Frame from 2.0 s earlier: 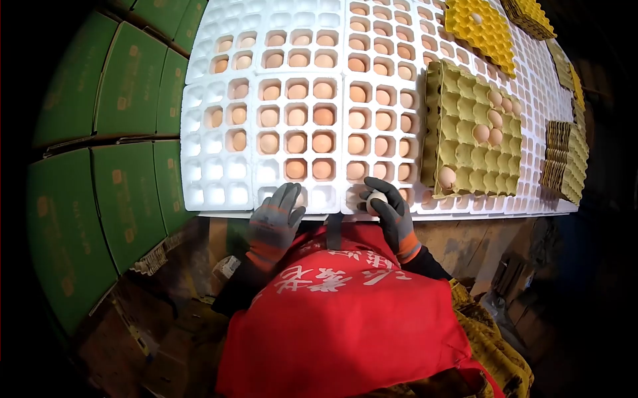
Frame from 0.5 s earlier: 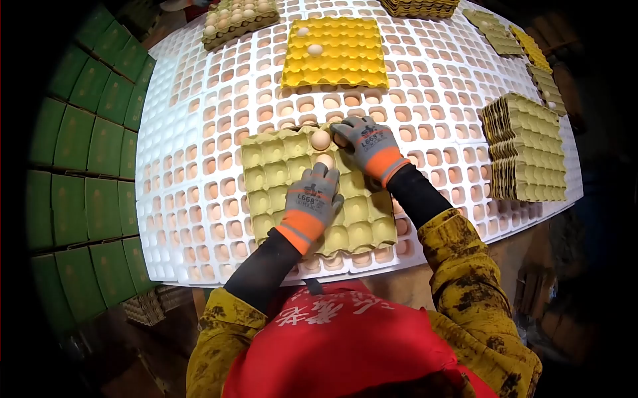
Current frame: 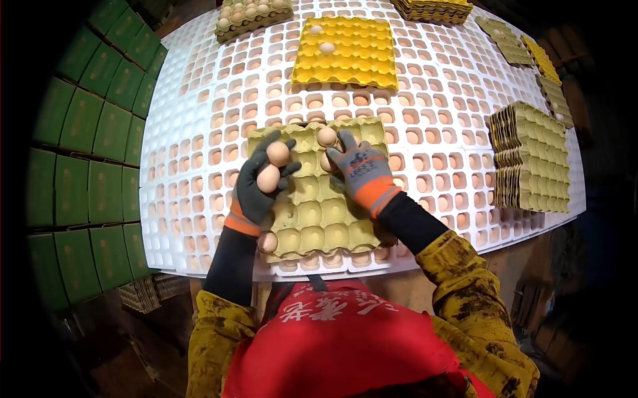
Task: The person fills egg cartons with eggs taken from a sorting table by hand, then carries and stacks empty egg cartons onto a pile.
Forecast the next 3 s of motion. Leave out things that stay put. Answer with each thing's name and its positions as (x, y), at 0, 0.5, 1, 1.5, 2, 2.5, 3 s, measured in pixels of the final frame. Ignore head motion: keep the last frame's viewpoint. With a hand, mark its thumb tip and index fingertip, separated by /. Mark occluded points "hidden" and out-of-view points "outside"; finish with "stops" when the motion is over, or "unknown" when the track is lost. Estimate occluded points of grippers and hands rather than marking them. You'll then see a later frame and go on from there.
handful of brown eggs: (273, 166) (315, 128) (156, 272) (161, 261) (146, 265) (156, 251) hidden
handful of brown eggs: (330, 159) (363, 205) (186, 275) (171, 246) (155, 238) (158, 235) hidden
left hand: (264, 153)/(281, 136) (323, 140)/(315, 117) (158, 271)/(151, 264) (170, 267)/(160, 254) (148, 264)/(141, 253) (152, 254)/(141, 246) (177, 237)/(168, 224)
right hand: (339, 179)/(337, 156) (370, 203)/(355, 185) (183, 284)/(181, 266) (161, 255)/(158, 243) (144, 246)/(140, 237) (186, 255)/(182, 240) (269, 260)/(260, 234)

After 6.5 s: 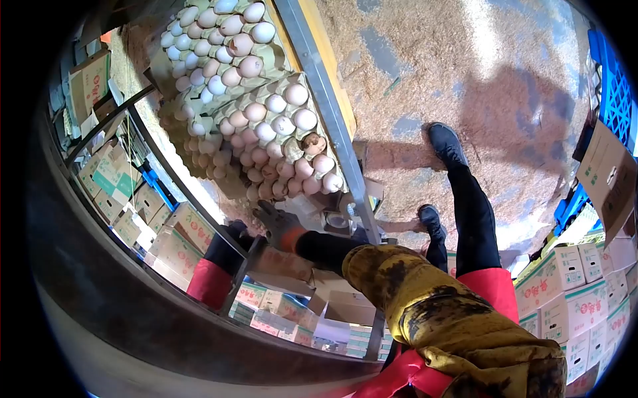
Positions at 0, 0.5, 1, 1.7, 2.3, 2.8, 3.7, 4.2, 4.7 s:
green pulp egg tray: hidden hidden outside (290, 393) hidden hidden hidden hidden hidden
handful of brown eggs: hidden hidden hidden hidden outside outside outside (317, 390) outside
right hand: (265, 232)/(254, 210) (251, 207)/(245, 170) (446, 339)/(453, 308) outside unknown

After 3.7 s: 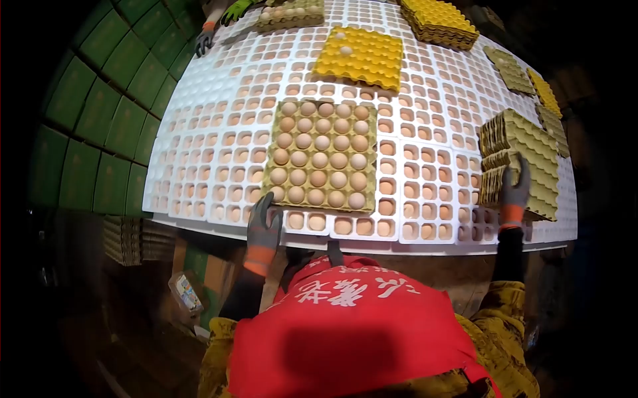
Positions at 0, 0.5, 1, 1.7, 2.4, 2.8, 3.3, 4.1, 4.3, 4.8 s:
handful of brown eggs: (285, 189) (277, 177) (266, 169) (279, 140) (144, 153) (147, 153) (140, 157) (143, 167) hidden hidden
handful of brown eggs: (327, 197) (312, 187) (321, 185) (311, 145) (233, 143) (167, 144) (161, 140) (166, 161) (165, 156) hidden
left hand: (280, 213)/(271, 194) (275, 201)/(277, 189) (262, 182)/(269, 161) (280, 157)/(281, 146) (153, 156)/(146, 149) (150, 160)/(149, 150) (146, 165)/(142, 152) (146, 169)/(142, 158) (150, 169)/(147, 159) (172, 179)/(171, 169)
right hand: (505, 169)/(517, 158) (292, 204)/(289, 189) (299, 180)/(305, 162) (301, 158)/(298, 151) (209, 142)/(216, 131) (154, 146)/(155, 136) (148, 144)/(147, 138) (154, 162)/(153, 152) (152, 157)/(152, 148) (172, 163)/(170, 155)

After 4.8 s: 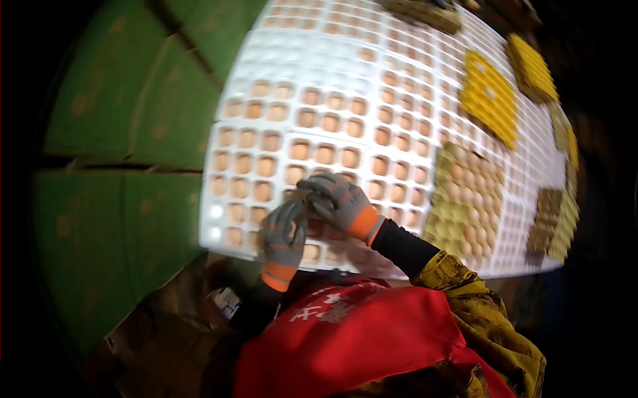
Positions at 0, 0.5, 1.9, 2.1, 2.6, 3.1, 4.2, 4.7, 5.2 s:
handful of brown eggs: hidden (463, 192) (209, 243) (209, 235) hidden hidden hidden hidden hidden
handful of pale eggs: hidden (490, 209) (454, 151) (360, 163) (244, 86) (244, 63) hidden hidden hidden
handful of pale eggs: hidden hidden hidden hidden hidden hidden (497, 253) (513, 257) (521, 252)
left hand: (302, 222)/(299, 206) (454, 209)/(468, 189) (223, 247)/(205, 233) (216, 236)/(202, 221) (233, 205)/(222, 183) (224, 205)/(218, 185) (477, 264)/(485, 249) (492, 251)/(489, 244) (495, 245)/(490, 230)
right hand: (313, 202)/(304, 186) (483, 217)/(489, 204) (449, 161)/(456, 143) (364, 173)/(367, 147) (240, 98)/(249, 79) (242, 55)/(244, 46) (500, 261)/(504, 248) (515, 253)/(514, 244) (522, 253)/(523, 238)

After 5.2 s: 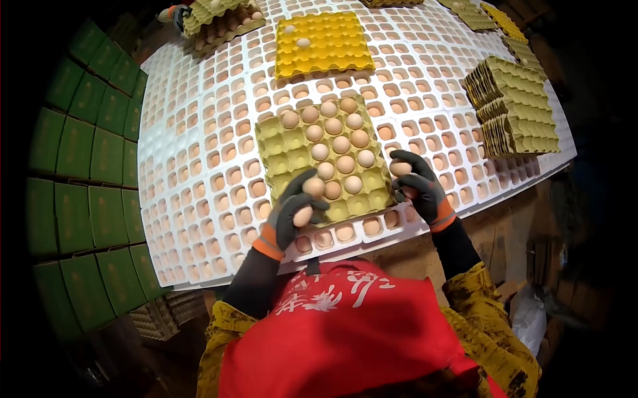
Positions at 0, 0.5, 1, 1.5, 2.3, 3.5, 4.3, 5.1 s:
handful of brown eggs: (309, 200) (311, 177) (155, 160) (154, 154) hidden hidden hidden hidden
handful of pale eggs: (403, 177) (355, 170) (182, 137) (167, 137) hidden hidden hidden hidden
handful of brown eggs: hidden hidden hidden hidden (268, 143) (313, 153) (175, 161) (133, 155)
handful of pale eggs: hidden hidden hidden hidden (282, 136) (382, 127) (259, 128) (145, 135)
left hand: (316, 194)/(321, 178) (315, 196)/(309, 177) (163, 161)/(155, 157) (158, 153)/(154, 145) (172, 139)/(167, 129) (314, 147)/(321, 135) (188, 162)/(183, 156) (144, 152)/(141, 147)
right hand: (402, 178)/(395, 156) (352, 179)/(355, 162) (182, 146)/(186, 131) (159, 134)/(159, 131) (241, 159)/(239, 145) (375, 134)/(373, 114) (259, 126)/(260, 119) (136, 136)/(136, 135)

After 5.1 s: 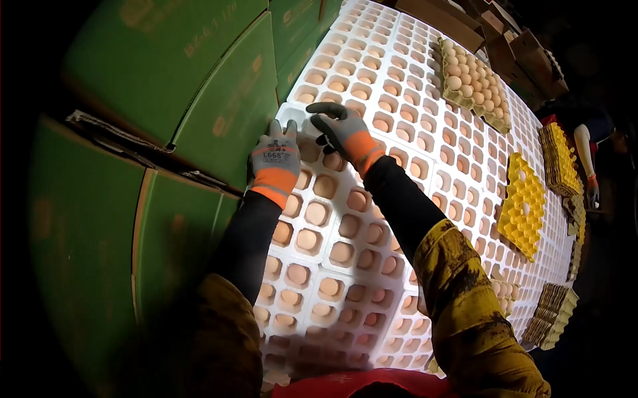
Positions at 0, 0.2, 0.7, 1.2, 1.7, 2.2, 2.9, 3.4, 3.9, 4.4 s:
green pulp egg tray: (501, 297) (501, 297) (501, 297) (501, 297) (499, 340) (498, 343) (505, 367) (486, 329) (487, 322) (482, 326)
pale egg: (526, 209) (526, 209) (526, 209) (526, 209) (526, 209) (526, 209) (526, 209) (526, 209) (553, 231) (557, 257)
handful of brown eggs: (311, 165) (286, 138) hidden hidden hidden hidden hidden hidden hidden hidden
handful of pale eggs: (331, 129) (336, 118) (412, 258) (488, 339) (498, 320) hidden hidden hidden hidden hidden
left hand: (294, 144)/(290, 125) (297, 131)/(294, 104) (372, 218)/(368, 191) (431, 342)/(430, 326) (461, 343)/(454, 338) (491, 368)/(493, 348) (469, 362)/(473, 346) (455, 340)/(448, 323) (456, 338)/(452, 324) (461, 339)/(458, 325)
right hand: (319, 118)/(313, 112) (321, 115)/(323, 97) (420, 255)/(410, 238) (493, 345)/(502, 333) (502, 339)/(505, 328) (517, 356)/(520, 342) (503, 368)/(508, 356) (542, 255)/(549, 241) (562, 246)/(558, 231) (565, 268)/(560, 261)

